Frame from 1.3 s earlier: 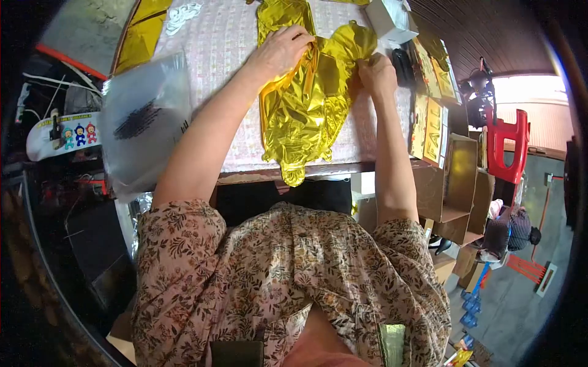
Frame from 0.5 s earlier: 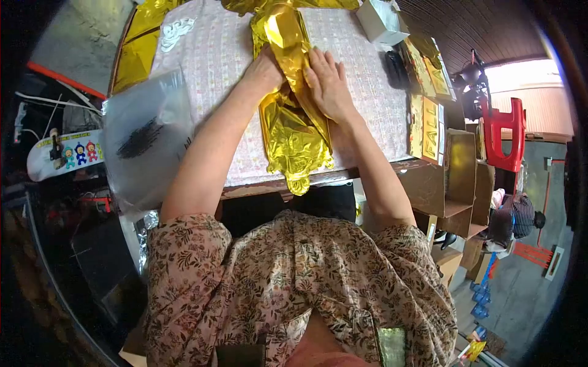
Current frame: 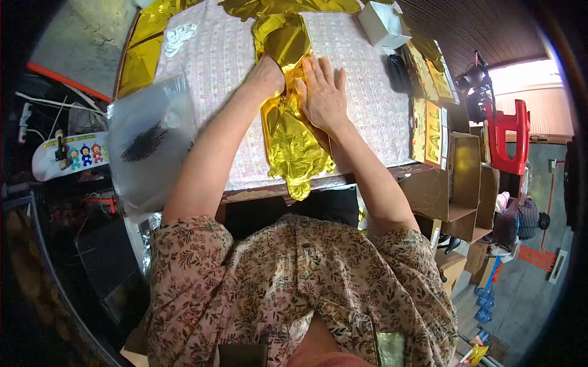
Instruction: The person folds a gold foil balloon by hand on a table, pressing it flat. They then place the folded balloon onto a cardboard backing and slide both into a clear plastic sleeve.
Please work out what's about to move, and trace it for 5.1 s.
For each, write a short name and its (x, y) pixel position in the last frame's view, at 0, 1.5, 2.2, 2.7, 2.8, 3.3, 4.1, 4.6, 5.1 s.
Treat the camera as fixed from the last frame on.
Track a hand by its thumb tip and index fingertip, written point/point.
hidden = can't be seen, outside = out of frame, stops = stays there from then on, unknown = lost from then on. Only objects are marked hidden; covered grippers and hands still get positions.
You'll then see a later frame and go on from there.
gold foil balloon: (292, 101) (291, 95) (288, 98) (283, 90) (282, 89) (284, 91) (283, 96) (283, 96) (286, 103)
left hand: (285, 73)/(291, 56) (313, 47)/(304, 32) (309, 49)/(300, 17) (266, 17)/(261, 13) (259, 29)/(249, 27) (255, 37)/(248, 36) (277, 16)/(270, 26) (276, 19)/(279, 22) (304, 33)/(306, 27)
right hand: (298, 83)/(308, 59) (274, 116)/(282, 83) (273, 105)/(289, 72) unknown

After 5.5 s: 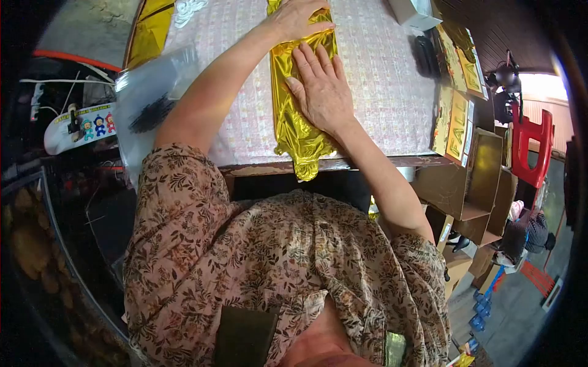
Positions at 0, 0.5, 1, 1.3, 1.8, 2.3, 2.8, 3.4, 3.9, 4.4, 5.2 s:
gold foil balloon: (301, 77) (302, 79) (301, 77) (303, 76) (302, 73) (307, 80) (306, 88) (306, 73) (308, 74) (301, 29) (293, 28)
left hand: (332, 26)/(330, 8) (331, 27)/outside outside (325, 33)/(335, 14) (328, 36)/(334, 13) (330, 37)/(333, 12) unknown
right hand: (290, 79)/(298, 49) (284, 86)/(283, 56) unknown

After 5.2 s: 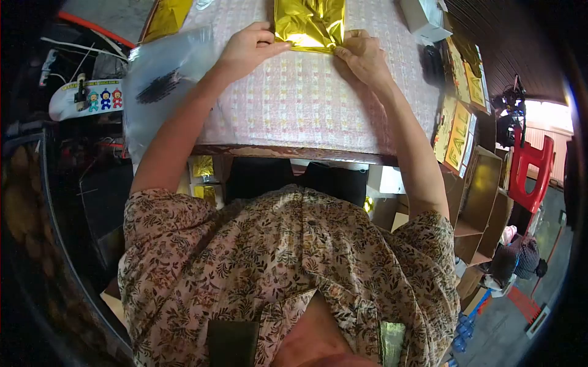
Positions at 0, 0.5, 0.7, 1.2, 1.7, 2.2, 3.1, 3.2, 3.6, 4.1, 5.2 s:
gold foil balloon: (309, 22) (307, 19) (307, 18) (307, 17) (300, 18) (298, 17) (300, 19) (300, 19) (300, 20) (303, 23) (307, 1)
left hand: (286, 49)/(276, 50) (286, 45)/(270, 49) (285, 46)/(266, 51) (283, 48)/(271, 50) (281, 43)/(267, 48) (275, 48)/(263, 53) (280, 14)/outside (276, 17)/outside (285, 59)/(286, 14) unknown
right hand: (338, 48)/(342, 47) (336, 50)/(343, 40) (333, 49)/(345, 42) (335, 22)/(339, 27) (304, 19)/outside unknown

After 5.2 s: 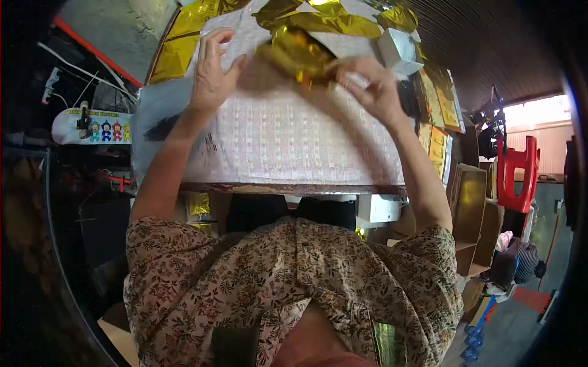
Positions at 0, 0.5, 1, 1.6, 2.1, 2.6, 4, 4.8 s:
gold foil balloon: (297, 57) (316, 118) (327, 119) (324, 118) (326, 118) (324, 117) (326, 119) (332, 99)
left hand: (241, 56)/(232, 29) (318, 83)/(335, 74) (332, 98)/(348, 90) (330, 96)/(348, 80) (315, 77)/(328, 62) (306, 110)/(318, 79) (295, 117)/(320, 80) (304, 123)/(318, 115)
right hand: (338, 79)/(337, 71) (343, 134)/(341, 126) (355, 132)/(351, 125) (356, 107)/(349, 96) (355, 106)/(348, 97) (357, 108)/(348, 98) (357, 123)/(351, 117) (362, 124)/(354, 113)

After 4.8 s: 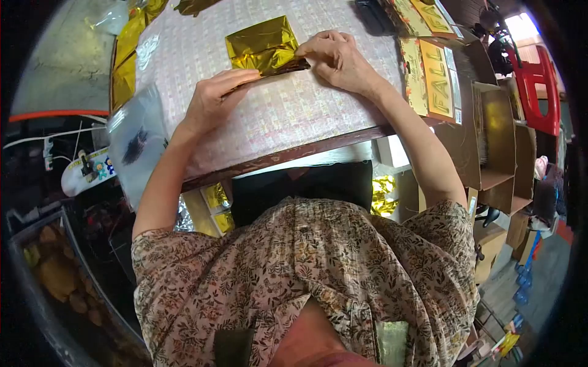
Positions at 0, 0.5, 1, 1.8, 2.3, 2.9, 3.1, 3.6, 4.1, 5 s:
gold foil balloon: (266, 50) (263, 59) (260, 52) (260, 54) (255, 56) (259, 54) (259, 55) (256, 57) (258, 57) (260, 63)
left hand: (245, 89)/(256, 74) (246, 92)/(252, 75) (242, 85)/(237, 80) (245, 79)/(234, 84) (242, 83)/(231, 89) (253, 77)/(246, 49) (254, 79)/(245, 49) (253, 78)/(249, 47) (254, 78)/(242, 47) (252, 96)/(229, 54)
right hand: (319, 63)/(303, 54) (311, 68)/(303, 58) (301, 66)/(303, 61) (274, 86)/(272, 42) (267, 92)/(263, 52) (267, 93)/(259, 59) (267, 87)/(266, 50) (265, 58)/(273, 26) (282, 52)/(281, 24) (303, 79)/(299, 61)

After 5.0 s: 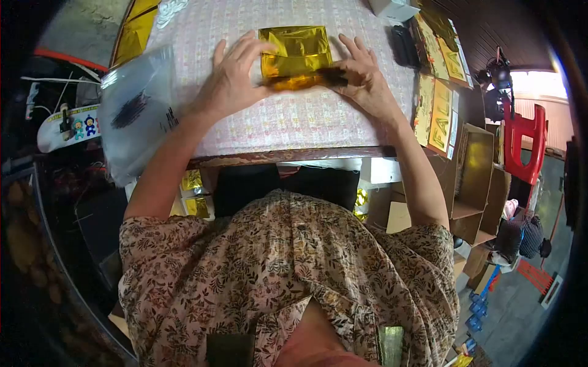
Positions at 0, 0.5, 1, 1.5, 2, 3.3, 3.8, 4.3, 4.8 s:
gold foil balloon: (297, 59) (297, 65) (292, 53) (291, 54) (295, 76) (294, 69) (296, 72) (298, 72) (301, 75)
left hand: (277, 88)/(272, 39) (264, 83)/(268, 77) (261, 78)/(251, 78) (259, 78)/(249, 80) (269, 108)/(261, 47) (307, 94)/(294, 107) (304, 100)/(293, 113) (325, 115)/(303, 113) (324, 114)/(308, 113)
right hand: (331, 87)/(332, 68) (336, 81)/(326, 70) (325, 73)/(330, 77) (320, 69)/(324, 72) (333, 88)/(330, 80) (324, 87)/(326, 83) (325, 95)/(324, 86) (331, 97)/(330, 87) (335, 101)/(333, 93)

